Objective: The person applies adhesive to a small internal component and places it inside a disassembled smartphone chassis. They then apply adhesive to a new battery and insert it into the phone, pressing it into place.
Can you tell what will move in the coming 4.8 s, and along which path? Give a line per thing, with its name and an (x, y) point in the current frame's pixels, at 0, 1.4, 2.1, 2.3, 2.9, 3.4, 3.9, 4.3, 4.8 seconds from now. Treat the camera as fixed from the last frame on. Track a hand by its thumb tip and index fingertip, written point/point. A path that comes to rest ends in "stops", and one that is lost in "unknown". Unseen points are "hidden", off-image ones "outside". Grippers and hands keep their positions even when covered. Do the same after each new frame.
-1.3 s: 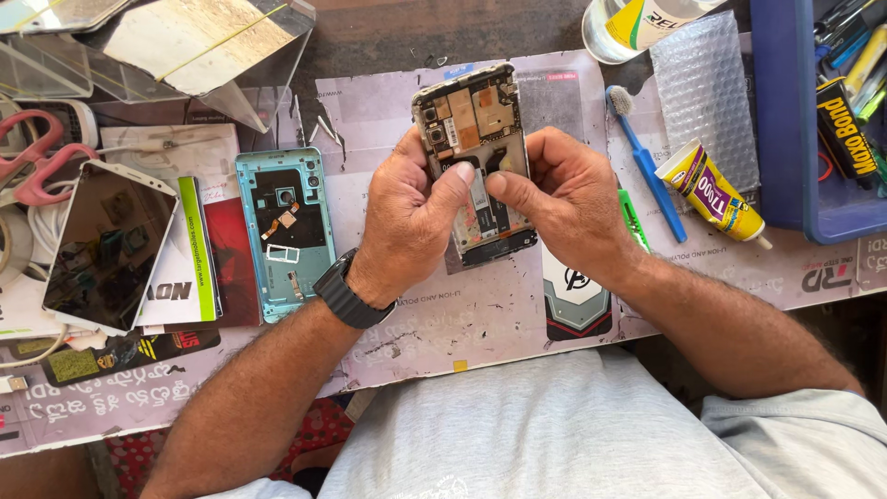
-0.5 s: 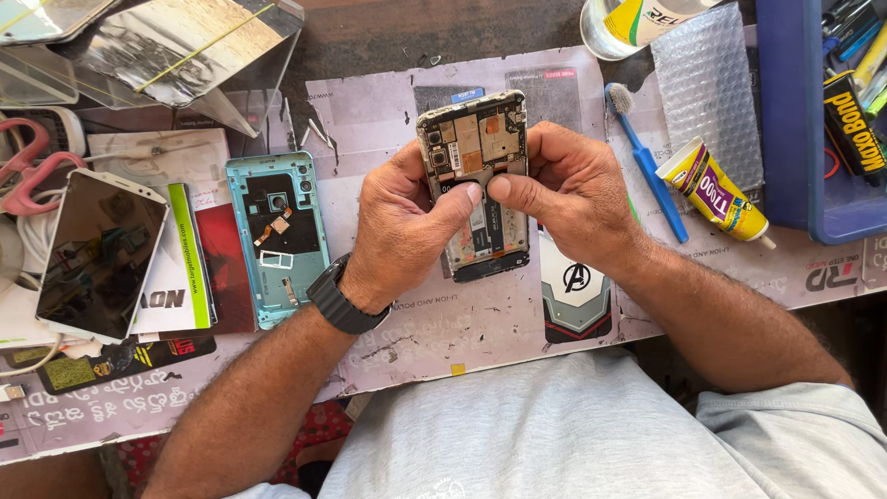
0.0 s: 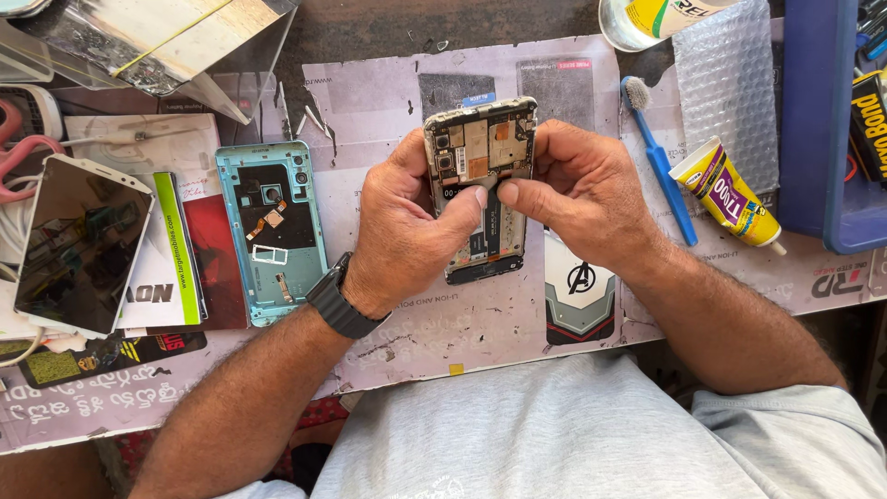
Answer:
opened smartphone chassis with exposed circuit board: (482, 187) (485, 203) (477, 212) (479, 212) (476, 214) (473, 193) (476, 194) (473, 200) (470, 202)
left hand: (477, 193)/(479, 147) (481, 206)/(480, 169) (486, 197)/(472, 180) (478, 196)/(475, 175) (486, 198)/(470, 181) (464, 180)/(461, 157) stops

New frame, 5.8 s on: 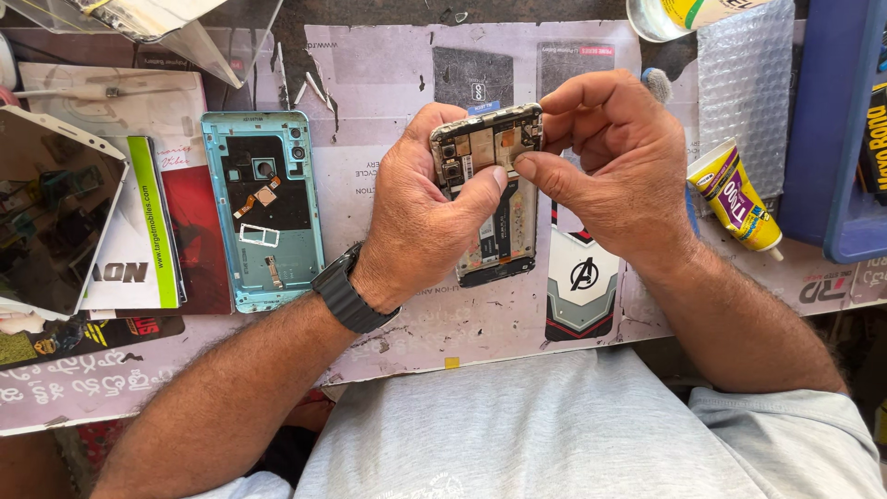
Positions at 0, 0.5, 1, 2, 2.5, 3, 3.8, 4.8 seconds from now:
left hand: (495, 175)/(484, 150) (496, 176)/(480, 143) (496, 173)/(481, 140) (497, 185)/(476, 146) (496, 183)/(475, 144) (498, 190)/(475, 145) (498, 193)/(473, 149) (493, 198)/(472, 150)
right hand: (523, 163)/(551, 106) (516, 177)/(547, 112) (515, 180)/(542, 111) (517, 186)/(531, 113) (517, 190)/(530, 118) (521, 192)/(526, 117) (516, 197)/(521, 123) (510, 201)/(521, 126)

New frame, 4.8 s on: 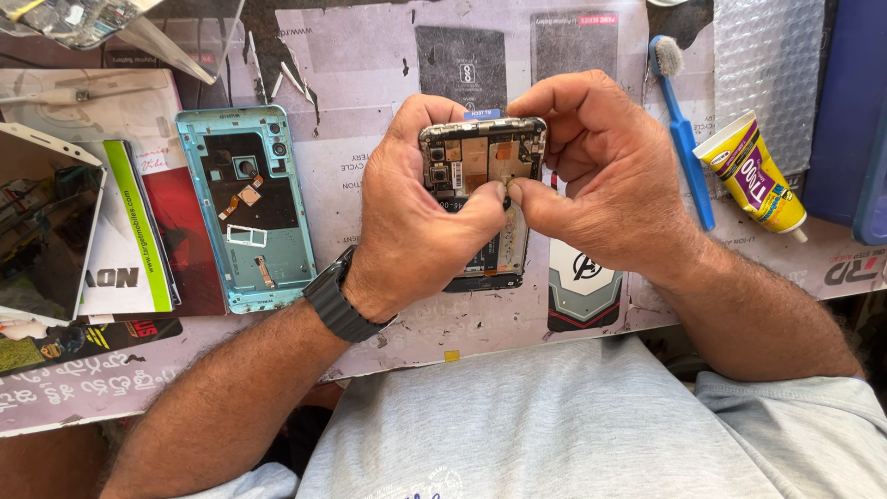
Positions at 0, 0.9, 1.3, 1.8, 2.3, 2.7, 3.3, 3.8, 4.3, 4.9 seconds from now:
opened smartphone chassis with exposed circuit board: (484, 200) (484, 200) (485, 201) (484, 205) (484, 201) (492, 196) (496, 186) (475, 149) stops
left hand: (493, 189)/(470, 137) (497, 193)/(470, 137) (502, 191)/(473, 143) (501, 200)/(468, 144) (482, 191)/(462, 140) (479, 204)/(470, 139) (483, 172)/(468, 125) (454, 132)/(433, 97) (459, 135)/(431, 101) (460, 142)/(432, 109)
right hand: (512, 192)/(522, 110) (524, 196)/(524, 115) (518, 196)/(527, 124) (515, 208)/(527, 135) (519, 192)/(517, 121) (514, 189)/(523, 128) (517, 175)/(536, 104) (500, 223)/(499, 145) (498, 188)/(504, 156) (498, 185)/(506, 155)

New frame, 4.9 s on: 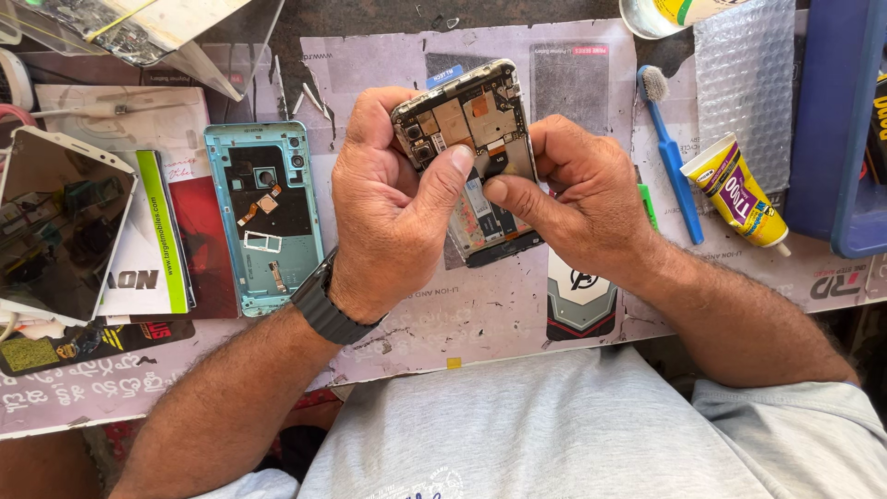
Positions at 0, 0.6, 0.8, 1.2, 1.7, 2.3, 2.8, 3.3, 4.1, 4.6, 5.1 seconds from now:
opened smartphone chassis with exposed circuit board: (477, 164) (482, 165) (483, 166) (485, 165) (483, 164) (484, 169) (486, 168) (488, 181) (472, 193) (476, 187) (492, 183)
left hand: (462, 153)/(437, 123) (469, 157)/(444, 127) (471, 156)/(446, 127) (474, 161)/(448, 132) (472, 156)/(446, 130) (473, 159)/(447, 130) (474, 157)/(452, 130) (476, 167)/(456, 132) (485, 183)/(443, 130) (488, 183)/(444, 132) (482, 185)/(459, 142)
right hand: (497, 193)/(503, 167) (502, 179)/(503, 160) (503, 180)/(505, 163) (506, 178)/(505, 164) (505, 171)/(504, 158) (498, 174)/(510, 160) (505, 172)/(511, 164) (513, 172)/(506, 162) (503, 192)/(503, 179) (504, 188)/(503, 172) (515, 178)/(505, 161)

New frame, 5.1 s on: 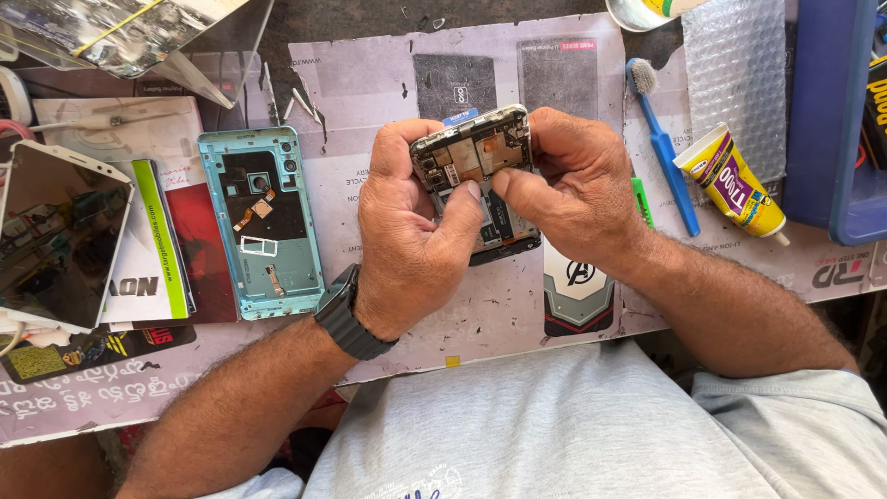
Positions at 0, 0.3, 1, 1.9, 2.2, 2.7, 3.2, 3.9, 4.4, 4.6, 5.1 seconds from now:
opened smartphone chassis with exposed circuit board: (482, 184) (481, 182) (485, 185) (482, 183) (489, 181) (493, 173) (497, 175) (467, 145) (469, 143) (473, 135) (486, 112)
left hand: (473, 187)/(448, 145) (466, 187)/(445, 138) (475, 188)/(452, 143) (473, 181)/(455, 140) (462, 184)/(447, 132) (451, 158)/(456, 132) (460, 159)/(462, 130) (438, 144)/(419, 96) (441, 145)/(422, 93) (449, 150)/(426, 84) (466, 174)/(442, 92)
right hand: (506, 179)/(495, 162) (509, 175)/(498, 158) (512, 173)/(499, 160) (510, 174)/(501, 162) (515, 167)/(507, 157) (527, 154)/(506, 134) (486, 175)/(482, 136) (472, 212)/(466, 141) (467, 207)/(473, 137) (469, 181)/(484, 132) (489, 181)/(498, 115)

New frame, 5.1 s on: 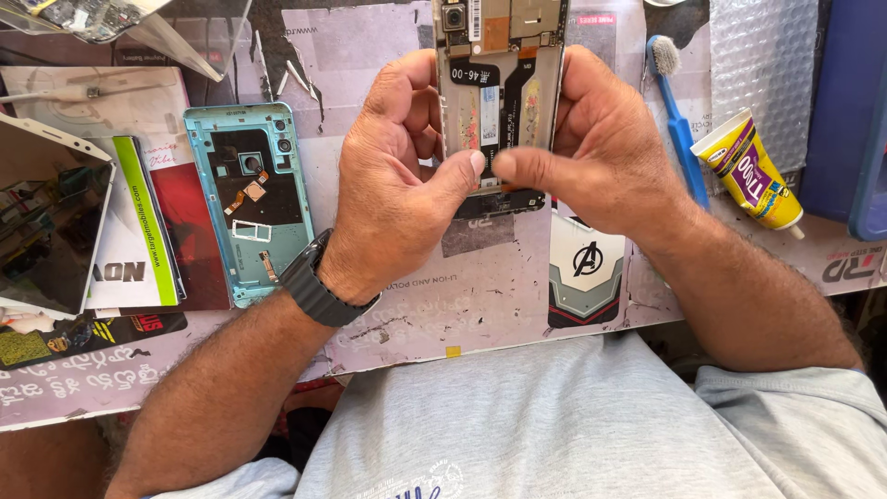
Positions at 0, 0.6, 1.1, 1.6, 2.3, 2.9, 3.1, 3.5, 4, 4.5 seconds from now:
opened smartphone chassis with exposed circuit board: (499, 91) (497, 85) (498, 113) (493, 137) (499, 147) (504, 150) (501, 152) (507, 150) (509, 147) (488, 125)
left hand: (477, 158)/(453, 69) (490, 166)/(461, 70) (494, 164)/(474, 106) (475, 143)/(466, 102) (487, 157)/(478, 118) (488, 167)/(481, 123) (485, 157)/(482, 123) (492, 164)/(487, 127) (471, 143)/(471, 142) (458, 139)/(458, 108)
right hand: (501, 166)/(512, 94) (509, 156)/(507, 102) (515, 132)/(491, 96) (511, 132)/(501, 122) (527, 131)/(501, 106) (534, 136)/(509, 113) (530, 136)/(506, 113) (537, 132)/(510, 103) (494, 161)/(494, 109) (490, 195)/(493, 110)

